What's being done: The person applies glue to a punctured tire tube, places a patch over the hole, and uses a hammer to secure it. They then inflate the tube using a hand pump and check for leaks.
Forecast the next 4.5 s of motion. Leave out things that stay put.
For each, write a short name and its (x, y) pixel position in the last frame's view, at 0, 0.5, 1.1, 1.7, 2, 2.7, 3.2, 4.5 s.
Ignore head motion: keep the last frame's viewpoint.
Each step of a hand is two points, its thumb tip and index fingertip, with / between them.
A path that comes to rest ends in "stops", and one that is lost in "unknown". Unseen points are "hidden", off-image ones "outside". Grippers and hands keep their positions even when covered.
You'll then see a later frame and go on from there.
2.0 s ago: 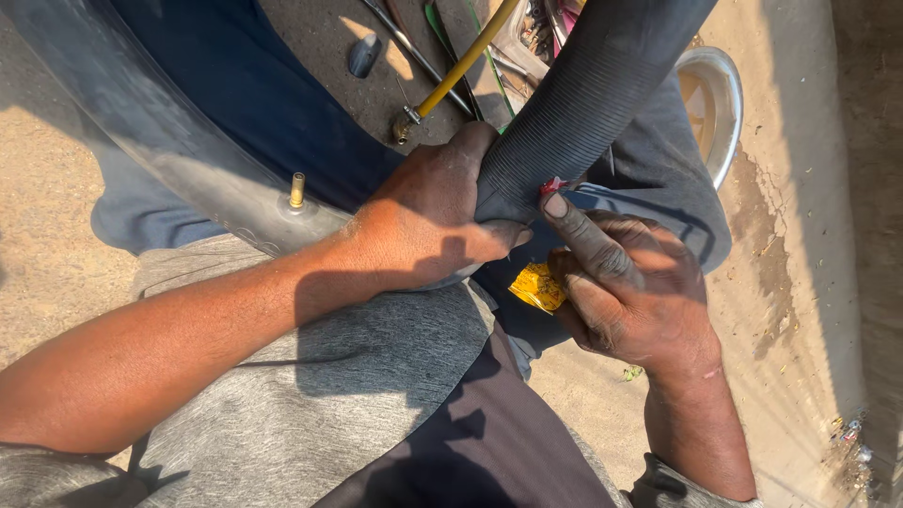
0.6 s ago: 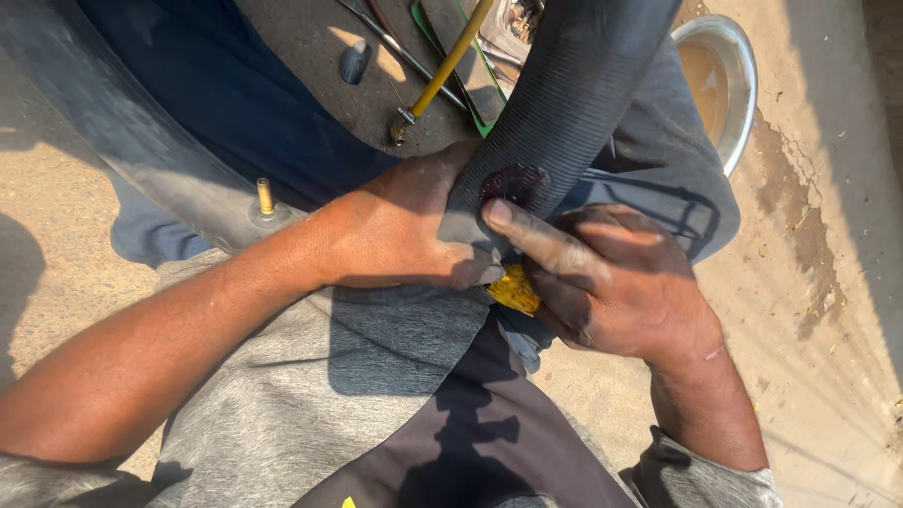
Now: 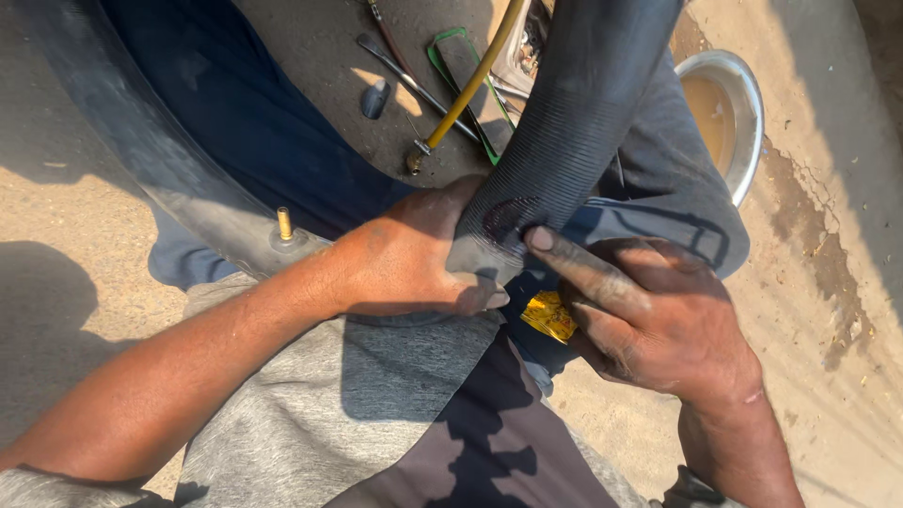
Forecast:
black rubber inner tube: (533, 183) (530, 190) (534, 196) (569, 166) (569, 166) (569, 166) (578, 164) (562, 170)
red and yellow glue tube: (549, 316) (549, 309) (545, 295) (596, 363) (589, 366) (544, 313) (566, 290) (581, 365)
left hand: (497, 300)/(502, 176) (486, 307)/(499, 187) (502, 314)/(513, 194) (520, 311)/(522, 215) (525, 318)/(533, 295) (511, 271)/(525, 238) (535, 259)/(551, 215) (524, 280)/(490, 194)
right hand: (555, 300)/(593, 314) (564, 286)/(538, 255) (573, 287)/(578, 281) (617, 347)/(631, 328) (560, 401)/(600, 352) (529, 275)/(591, 259) (531, 271)/(565, 236) (541, 309)/(561, 289)

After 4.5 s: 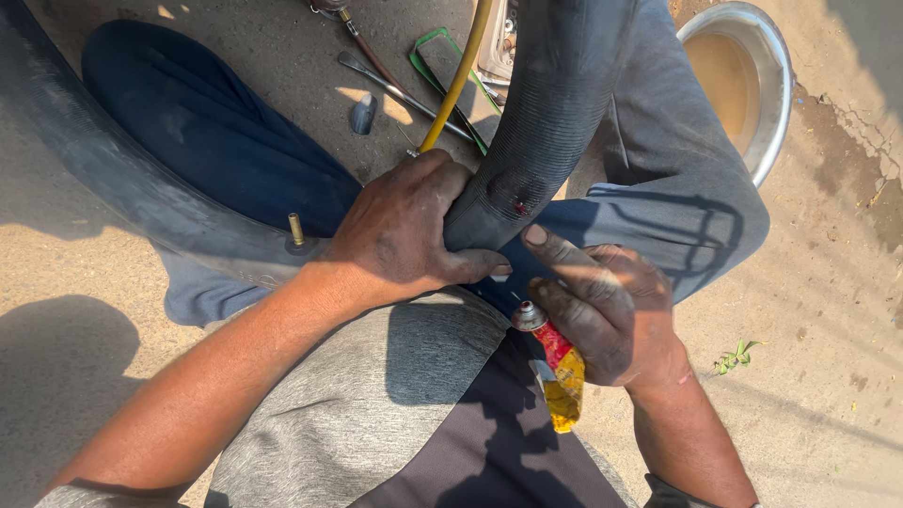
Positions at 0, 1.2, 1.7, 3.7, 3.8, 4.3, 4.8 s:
black rubber inner tube: (532, 158) (519, 176) (520, 159) (491, 174) (495, 171) (515, 160) (527, 154)
red and yellow glue tube: (560, 360) (561, 356) (575, 346) hidden hidden hidden hidden
left hand: (505, 274)/(463, 190) (493, 294)/(446, 203) (418, 217)/(430, 172) (315, 203)/(304, 195) (318, 202)/(305, 194) (314, 204)/(296, 197) (311, 204)/(294, 193)
right hand: (517, 306)/(536, 284) (536, 286)/(549, 278) (529, 290)/(540, 266) (519, 74)/(528, 79) (505, 85)/(515, 88) (453, 112)/(461, 112) (445, 106)/(449, 105)

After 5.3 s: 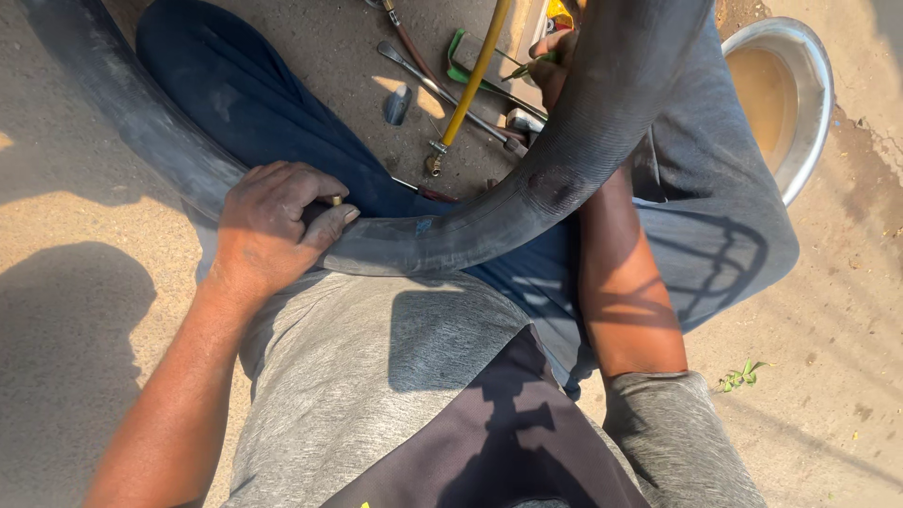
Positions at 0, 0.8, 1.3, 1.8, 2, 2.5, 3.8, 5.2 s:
black rubber inner tube: (571, 158) (581, 161) (578, 164) (569, 172) (570, 172) (574, 175) (573, 182) (573, 174)
green-handled valve tool: (528, 66) (362, 133) (346, 146) (344, 152) (344, 144) (344, 151) (339, 145) (328, 136)
left hand: (357, 213)/(335, 198) (376, 204)/(343, 207) (375, 207)/(341, 215) (352, 176)/(345, 163) (361, 166)/(340, 171) (348, 173)/(350, 170) (365, 178)/(334, 163) (323, 214)/(327, 207)
right hand: (517, 64)/(521, 66) (367, 101)/(348, 96) (333, 131)/(328, 121) (340, 130)/(326, 122) (348, 133)/(325, 111) (349, 127)/(320, 105) (345, 117)/(322, 88) (338, 111)/(304, 77)

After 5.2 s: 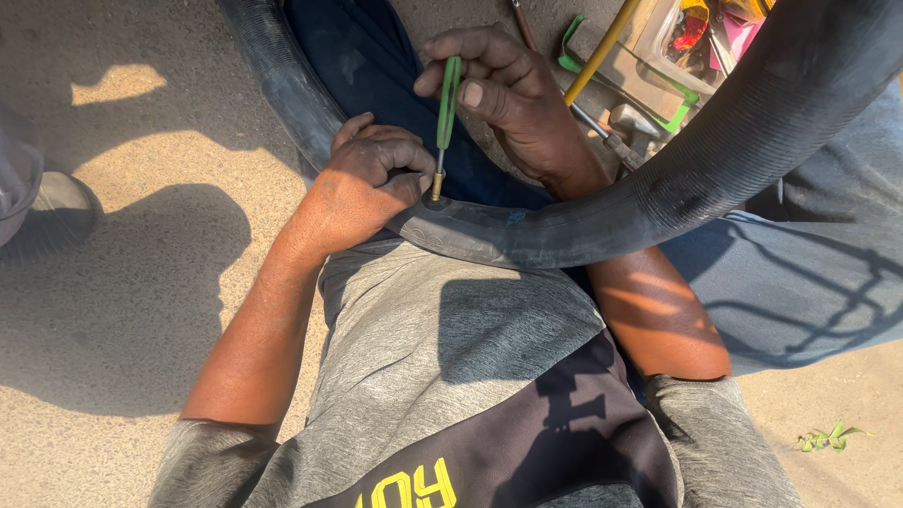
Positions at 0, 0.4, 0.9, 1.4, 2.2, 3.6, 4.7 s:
black rubber inner tube: (691, 181) (693, 181) (691, 180) (691, 162) (640, 153) (663, 133) (663, 133)
green-handled valve tool: (447, 113) (453, 113) (458, 99) (519, 74) (517, 64) stops
yellow plastic patch packet: hidden hidden hidden hidden (760, 17) (700, 211) (638, 282)
left hand: (424, 188)/(427, 182) (428, 187)/(430, 179) (424, 187)/(431, 179) (430, 166)/(434, 129) (428, 152)/(429, 125) (684, 264)/(687, 205) (567, 269)/(580, 239)
right hand: (464, 89)/(437, 53) (456, 79)/(442, 51) (480, 66)/(465, 29) (539, 56)/(543, 44) (728, 30)/(725, 34) (810, 293)/(786, 264) (628, 314)/(654, 283)

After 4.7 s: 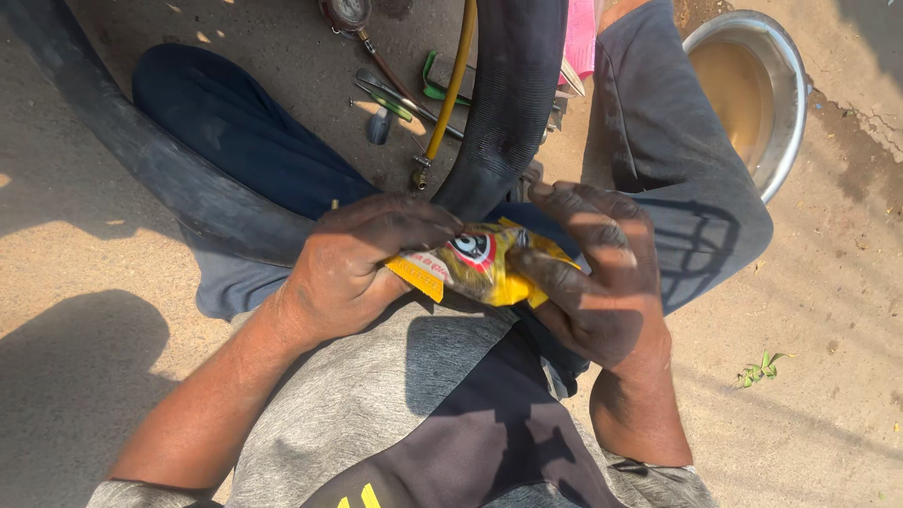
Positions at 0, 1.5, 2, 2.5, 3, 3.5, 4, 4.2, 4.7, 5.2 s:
black rubber inner tube: (494, 148) (494, 148) (494, 148) (494, 148) (494, 148) (494, 148) (494, 132) (489, 132) (480, 134) (480, 134)
yellow plastic patch packet: (483, 264) (478, 258) (476, 269) (490, 241) (468, 263) (491, 263) hidden hidden hidden hidden
small round tire patch: hidden hidden hidden hidden (501, 242) (584, 149) (667, 55) (628, 146) (472, 243) (469, 238)
left hand: (441, 270)/(442, 241) (450, 283)/(456, 232) (448, 285)/(470, 230) (457, 258)/(472, 223) (434, 277)/(441, 247) (470, 284)/(468, 228) (418, 248)/(409, 191) (434, 255)/(431, 199) (460, 252)/(457, 250) (467, 253)/(463, 238)
right hand: (499, 297)/(504, 262) (478, 276)/(494, 247) (481, 272)/(491, 250) (488, 233)/(504, 238) (514, 234)/(508, 247) (534, 261)/(533, 256) (686, 55)/(679, 58) (640, 132)/(636, 140) (497, 245)/(492, 235) (492, 234)/(500, 230)

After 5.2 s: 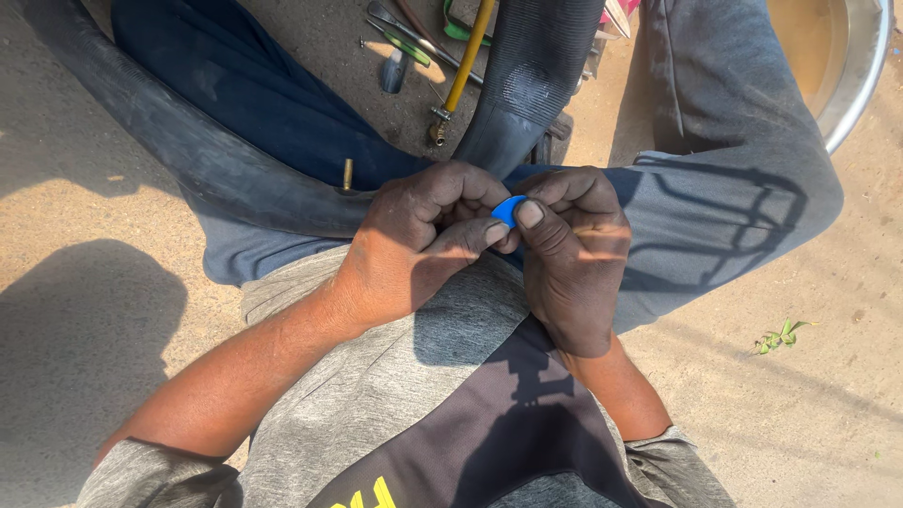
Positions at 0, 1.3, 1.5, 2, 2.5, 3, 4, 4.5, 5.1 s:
black rubber inner tube: (526, 87) (526, 87) (526, 87) (526, 87) (526, 87) (526, 87) (516, 80) (505, 89) (504, 80)
small round tire patch: (508, 212) (488, 198) (485, 200) (483, 207) (496, 222) (483, 214) (547, 95) (531, 115) (511, 119)
blue patch backing film: hidden (487, 195) (489, 198) (548, 155) (508, 119) (466, 80) stops
left hand: (505, 230)/(500, 212) (479, 200)/(474, 192) (474, 198)/(468, 184) (460, 205)/(455, 128) (494, 217)/(507, 142) (465, 209)/(472, 206) (527, 165)/(517, 103) (515, 182)/(524, 110) (510, 177)/(520, 113)
right hand: (534, 208)/(543, 203) (504, 215)/(493, 194) (494, 229)/(486, 195) (563, 184)/(595, 137) (517, 228)/(519, 222) (498, 228)/(499, 221) (563, 117)/(573, 115) (535, 131)/(543, 126) (518, 143)/(523, 135)

